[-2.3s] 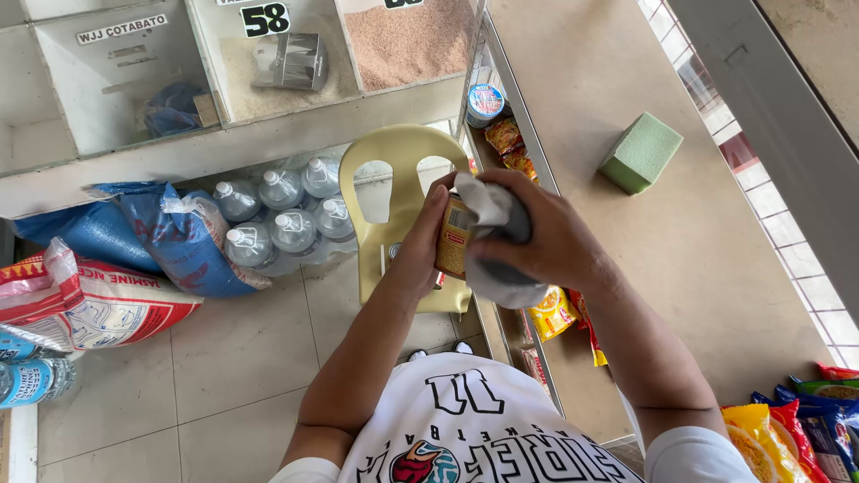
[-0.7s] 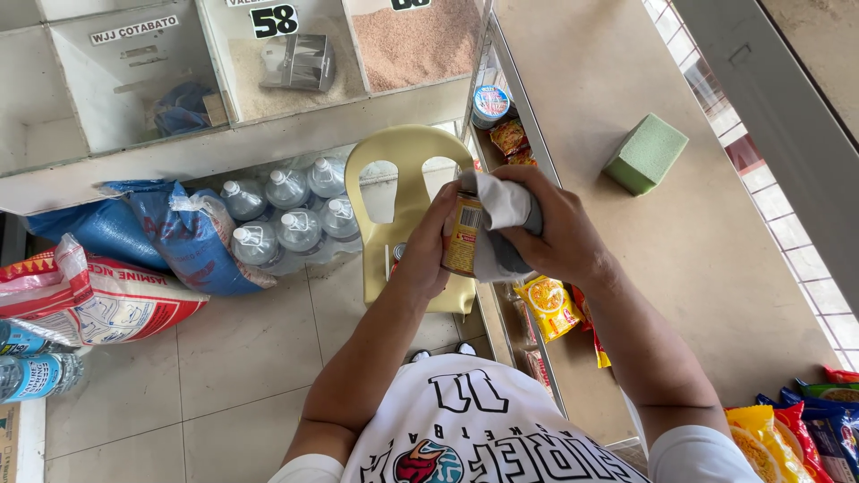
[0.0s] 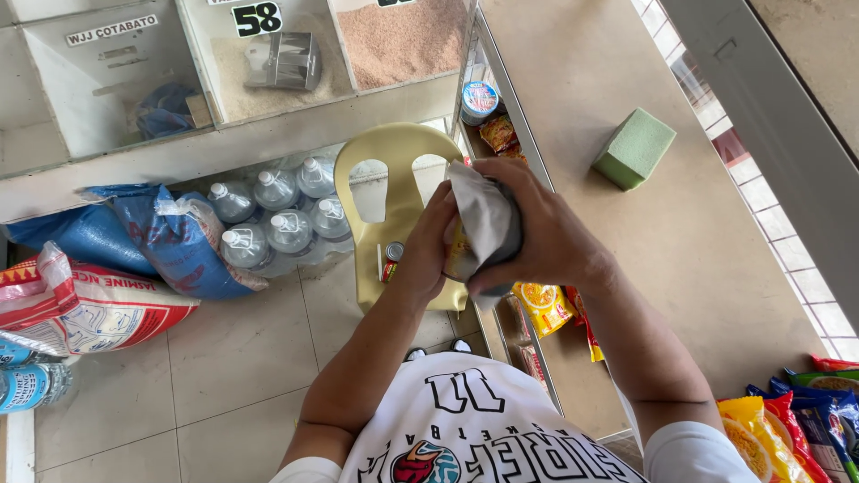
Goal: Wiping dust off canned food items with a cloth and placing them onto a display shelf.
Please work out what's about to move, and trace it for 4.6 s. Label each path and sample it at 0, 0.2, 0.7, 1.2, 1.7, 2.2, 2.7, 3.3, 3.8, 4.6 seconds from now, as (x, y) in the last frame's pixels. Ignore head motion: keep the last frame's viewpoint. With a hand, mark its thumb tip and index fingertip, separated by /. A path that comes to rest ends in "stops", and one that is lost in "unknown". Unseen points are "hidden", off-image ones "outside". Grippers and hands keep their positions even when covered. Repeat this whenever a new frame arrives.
grey and white cloth: (485, 225) (506, 224) (500, 200) (481, 225) (502, 237) (556, 165) (481, 228) (508, 232) (473, 238) (477, 232)
yellow-orange beef loaf can: (458, 241) (467, 242) (457, 236) (450, 235) (462, 244) (447, 196) (453, 232) (466, 246) (443, 238) (445, 236)
left hand: (455, 191)/(474, 179) (458, 193)/(486, 178) (428, 185)/(467, 185) (428, 180)/(452, 171) (444, 192)/(471, 180) (398, 166)/(438, 156) (438, 181)/(474, 184) (437, 177)/(484, 186) (423, 176)/(465, 180) (425, 178)/(462, 181)
right hand: (464, 289)/(477, 167) (494, 225)/(505, 167) (480, 248)/(497, 149) (457, 267)/(470, 178) (475, 251)/(492, 194) (566, 151)/(581, 124) (456, 259)/(475, 177) (486, 229)/(495, 191) (455, 280)/(460, 186) (454, 284)/(464, 187)

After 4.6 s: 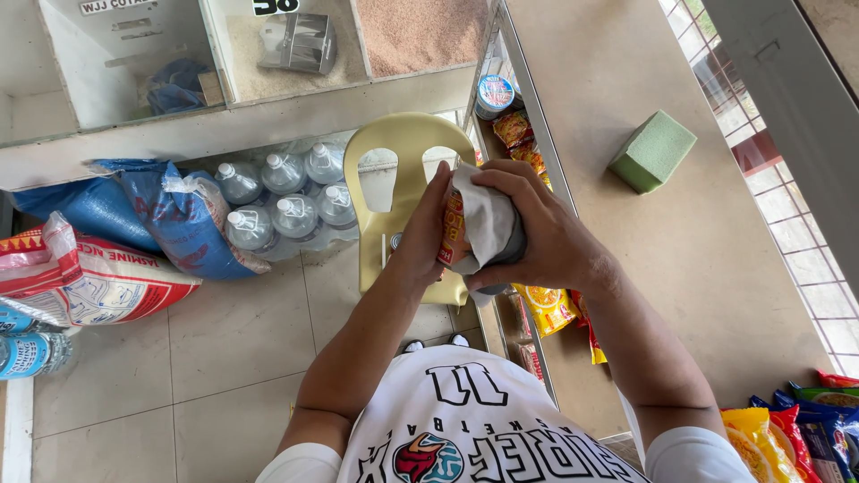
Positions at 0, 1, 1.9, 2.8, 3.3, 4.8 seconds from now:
grey and white cloth: (490, 228) (499, 204) (563, 155) (492, 252) (529, 195) (476, 239)
yellow-orange beef loaf can: (455, 229) (462, 211) (481, 227) (459, 213) (432, 175) (447, 172)
left hand: (438, 170)/(475, 175) (447, 179)/(455, 151) (500, 266)/(479, 176) (495, 238)/(471, 178) (404, 156)/(423, 159) (423, 160)/(461, 169)
right hand: (463, 280)/(479, 181) (469, 220)/(494, 139) (565, 146)/(564, 134) (515, 261)/(473, 218) (534, 204)/(523, 138) (497, 260)/(465, 246)

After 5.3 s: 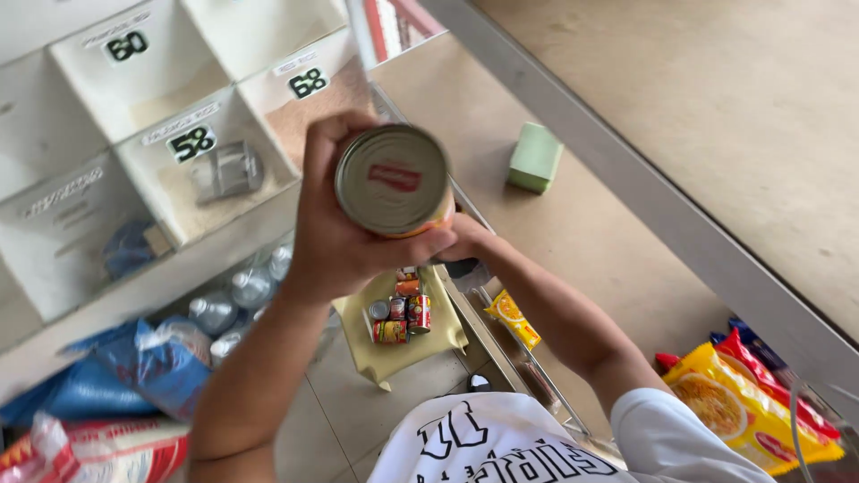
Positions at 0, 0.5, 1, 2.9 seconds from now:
yellow-orange beef loaf can: (395, 181) (604, 44) outside hidden
right hand: (427, 244)/(418, 232) (436, 247)/(433, 245) (437, 249)/(433, 249) (441, 259)/(432, 254)

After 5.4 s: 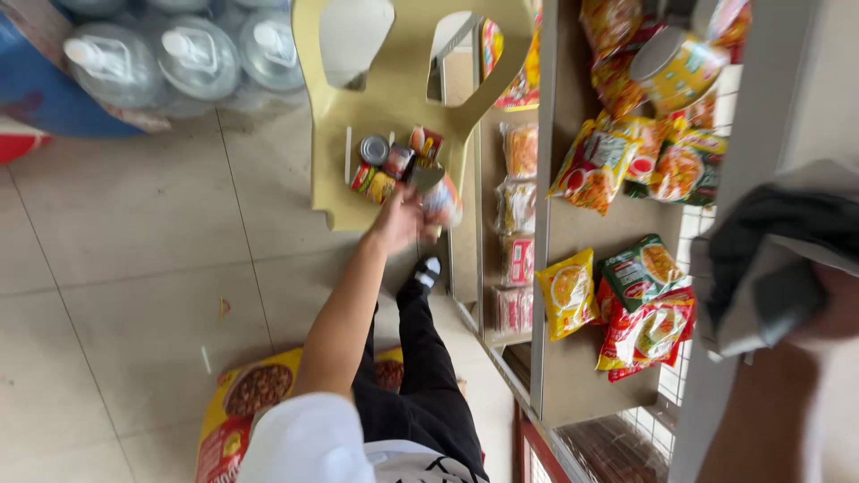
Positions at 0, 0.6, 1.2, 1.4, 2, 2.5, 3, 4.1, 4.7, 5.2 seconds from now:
grey and white cloth: hidden (704, 239) (745, 364) outside outside outside outside outside outside outside
orange Argentina meat loaf can: (436, 197) (437, 298) (474, 249) (473, 250) (472, 251) (470, 252) (470, 264) (526, 239) (502, 311) (559, 285)
left hand: (414, 185)/(436, 205) (439, 295)/(489, 320) (484, 315)/(545, 327) (501, 281)/(539, 318) (505, 278)/(560, 271) (508, 295)/(577, 280) (562, 345)/(617, 314) (590, 371)/(655, 337) (708, 481)/(775, 457) outside/(755, 456)

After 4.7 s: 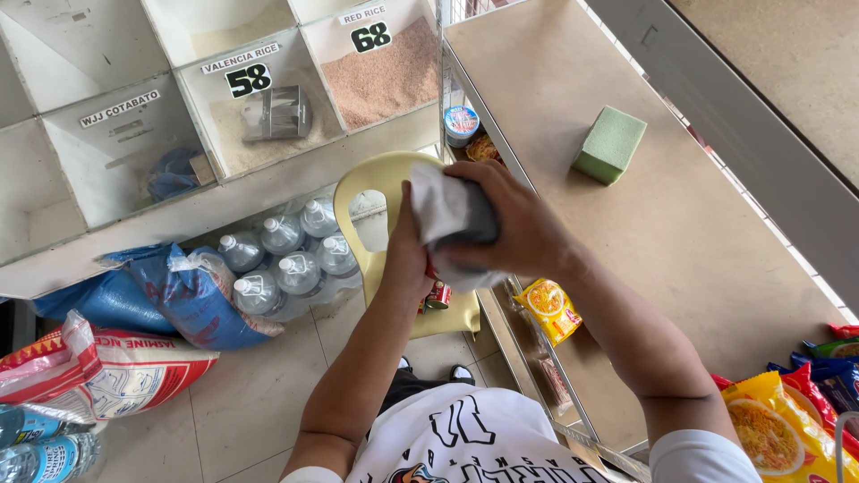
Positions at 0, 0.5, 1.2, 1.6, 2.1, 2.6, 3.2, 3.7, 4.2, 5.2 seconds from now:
grey and white cloth: (454, 224) (521, 159) (449, 240) (509, 173) (465, 229) (446, 237) (474, 231) (499, 186) (430, 233) (493, 204)
orange Argentina meat loaf can: (432, 262) (455, 237) (426, 274) (432, 234) (434, 247) (428, 285) (444, 269) (435, 241) (439, 236) (446, 226)
left hand: (408, 189)/(445, 187) (424, 200)/(452, 196) (412, 195)/(437, 189) (397, 199)/(438, 182) (397, 198)/(435, 194) (413, 218)/(441, 217) (411, 223)/(444, 216) (409, 210)/(445, 206) (409, 197)/(447, 195) (412, 203)/(437, 197)
right hand: (445, 262)/(456, 168) (517, 151)/(527, 141) (438, 280)/(439, 187) (500, 165)/(508, 134) (442, 239)/(442, 182) (437, 266)/(449, 183) (448, 248)/(454, 185) (478, 183)/(492, 139) (419, 280)/(429, 196) (469, 187)/(476, 155)

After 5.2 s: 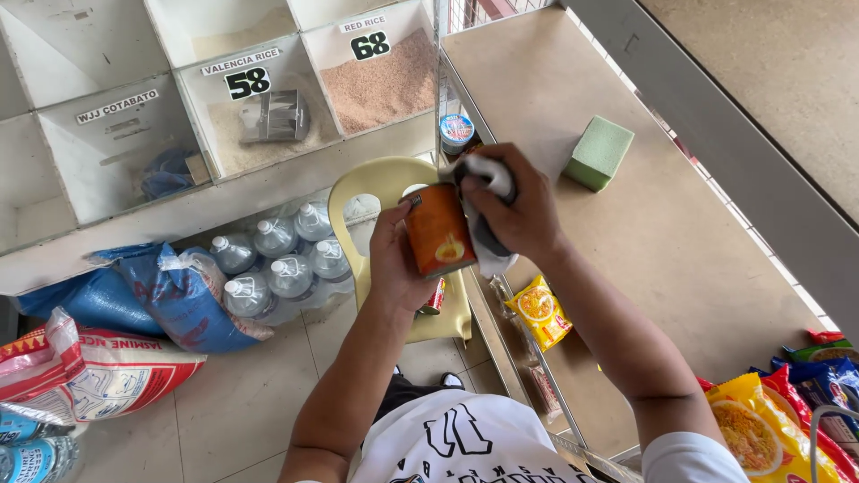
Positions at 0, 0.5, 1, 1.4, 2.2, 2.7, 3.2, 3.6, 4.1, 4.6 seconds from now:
grey and white cloth: (486, 208) (451, 239) (460, 231) (533, 167) (463, 251) (467, 245) (443, 252) (455, 248) (488, 216) (445, 253)
orange Argentina meat loaf can: (439, 229) (424, 278) (431, 255) (432, 223) (431, 261) (431, 256) (428, 259) (426, 262) (435, 240) (424, 279)
left hand: (406, 206)/(431, 200) (399, 213)/(432, 209) (399, 203)/(442, 196) (403, 198)/(434, 186) (426, 220)/(447, 218) (416, 211)/(452, 206) (403, 199)/(443, 204) (404, 201)/(451, 201) (396, 203)/(442, 204) (399, 209)/(429, 218)
right hand: (463, 190)/(469, 159) (437, 244)/(434, 179) (448, 261)/(451, 168) (515, 160)/(540, 123) (443, 259)/(452, 167) (439, 258)/(447, 165) (431, 287)/(445, 174) (441, 274)/(444, 183) (466, 207)/(472, 163) (424, 279)/(427, 198)

